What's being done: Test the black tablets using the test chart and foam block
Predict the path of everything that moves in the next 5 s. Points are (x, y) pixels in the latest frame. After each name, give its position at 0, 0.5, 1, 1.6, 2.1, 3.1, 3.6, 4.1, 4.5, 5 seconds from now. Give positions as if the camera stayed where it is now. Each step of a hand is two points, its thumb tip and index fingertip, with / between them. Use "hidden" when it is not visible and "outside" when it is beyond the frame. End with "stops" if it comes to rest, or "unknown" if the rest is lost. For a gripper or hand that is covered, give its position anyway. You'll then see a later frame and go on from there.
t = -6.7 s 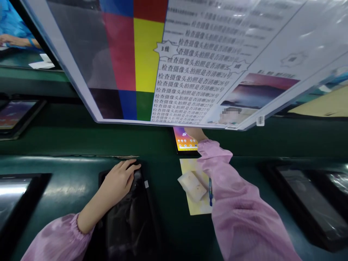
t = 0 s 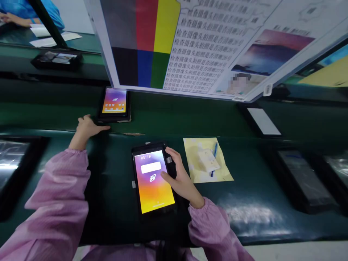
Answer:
black tablet with home screen and camera app: (115, 102) (123, 102) (130, 102) (86, 167) (87, 188) stops
black tablet with lock screen: (154, 181) (154, 181) (154, 181) (152, 179) (150, 178) (153, 178) (153, 180) (155, 180) (144, 178) (144, 178)
right hand: (160, 170)/(165, 150) (161, 178)/(161, 154) (164, 171)/(163, 154) (157, 173)/(159, 153) (155, 197)/(157, 163) (155, 175)/(165, 150) (153, 184)/(156, 160) (162, 163)/(161, 155) (157, 181)/(162, 161) (109, 206)/(116, 178)

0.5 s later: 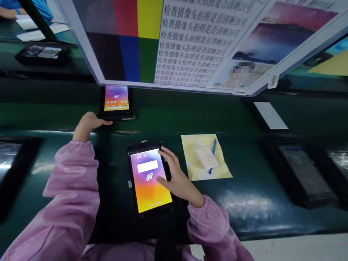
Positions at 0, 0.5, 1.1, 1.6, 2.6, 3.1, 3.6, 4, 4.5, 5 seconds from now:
black tablet with home screen and camera app: (114, 98) (122, 98) (77, 168) (80, 190) (80, 190) (80, 190) (80, 190) (80, 190) (80, 190) (88, 193)
black tablet with lock screen: (151, 180) (150, 179) (148, 178) (147, 176) (150, 176) (149, 179) (152, 179) (140, 177) stops
right hand: (158, 176)/(158, 152) (161, 170)/(160, 152) (154, 172)/(156, 151) (151, 196)/(153, 161) (151, 173)/(162, 148) (148, 183)/(152, 159) (158, 162)/(157, 153) (152, 181)/(158, 160) (103, 207)/(110, 178) (138, 172)/(140, 158)

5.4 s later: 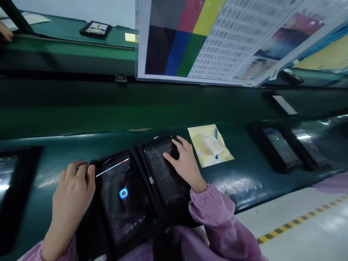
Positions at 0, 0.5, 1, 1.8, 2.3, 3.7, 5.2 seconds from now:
black tablet with home screen and camera app: (125, 199) (122, 195) (121, 196) (121, 194) (120, 195) (123, 214) hidden
left hand: (94, 168)/(93, 168) (92, 170)/(97, 168) (91, 173)/(95, 170) (91, 174)/(95, 171) (90, 173)/(93, 171) (54, 195)/(75, 170) unknown
right hand: (164, 152)/(170, 140) (166, 160)/(172, 150) (169, 162)/(172, 151) (170, 175)/(171, 152) (166, 172)/(170, 153) (155, 178)/(147, 189) unknown

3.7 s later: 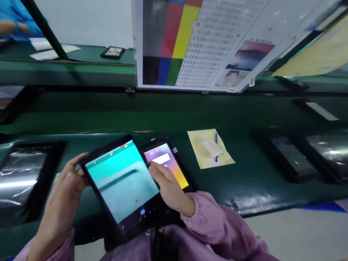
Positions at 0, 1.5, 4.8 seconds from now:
black tablet with home screen and camera app: (122, 185) (189, 134) hidden
left hand: (76, 168)/(90, 156) (164, 181)/(129, 140) unknown
right hand: (150, 162)/(144, 175) (215, 172)/(225, 136) (176, 184)/(163, 173)

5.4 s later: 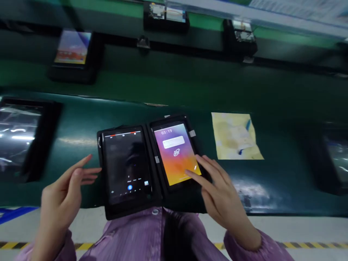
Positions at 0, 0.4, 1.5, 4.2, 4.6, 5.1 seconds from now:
small white label sheet: (241, 137) (241, 137) (238, 133) (278, 162) stops
left hand: (84, 166)/(90, 156) (110, 183)/(95, 158) (97, 136)/(107, 136) (109, 181)/(92, 159) (107, 177)/(91, 156) (107, 177)/(92, 156)
right hand: (205, 183)/(185, 171) (211, 174)/(192, 163) (226, 139)/(243, 132) (220, 144)/(219, 145) (216, 142)/(219, 143) (215, 143)/(219, 142)

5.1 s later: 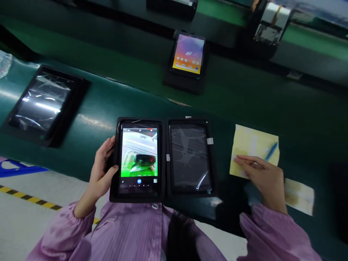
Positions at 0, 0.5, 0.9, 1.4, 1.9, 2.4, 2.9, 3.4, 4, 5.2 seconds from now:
black tablet with home screen and camera app: (139, 157) (139, 158) (140, 158) (140, 160) (140, 159) (140, 157) (136, 150) (136, 145) (136, 144) (139, 158)
blue pen: (270, 154) (270, 154) (270, 154) (270, 154) (270, 154) (264, 148) (167, 147) (183, 154) (182, 154) (189, 147)
tiny white sticker: hidden (237, 160) (237, 170) (150, 147) hidden hidden hidden (148, 153) stops
left hand: (118, 163)/(109, 140) (119, 163)/(110, 140) (119, 163)/(111, 141) (120, 163)/(112, 141) (120, 161)/(118, 142) (132, 154)/(141, 151) (121, 140)/(122, 121) stops
right hand: (233, 158)/(236, 158) (233, 160)/(237, 159) (247, 166)/(236, 166) (145, 154)/(146, 147) (260, 137)/(273, 138) (262, 139)/(260, 137) (152, 137)/(145, 137) (153, 144)/(164, 151) (152, 145)/(163, 153) (261, 136)/(200, 153)

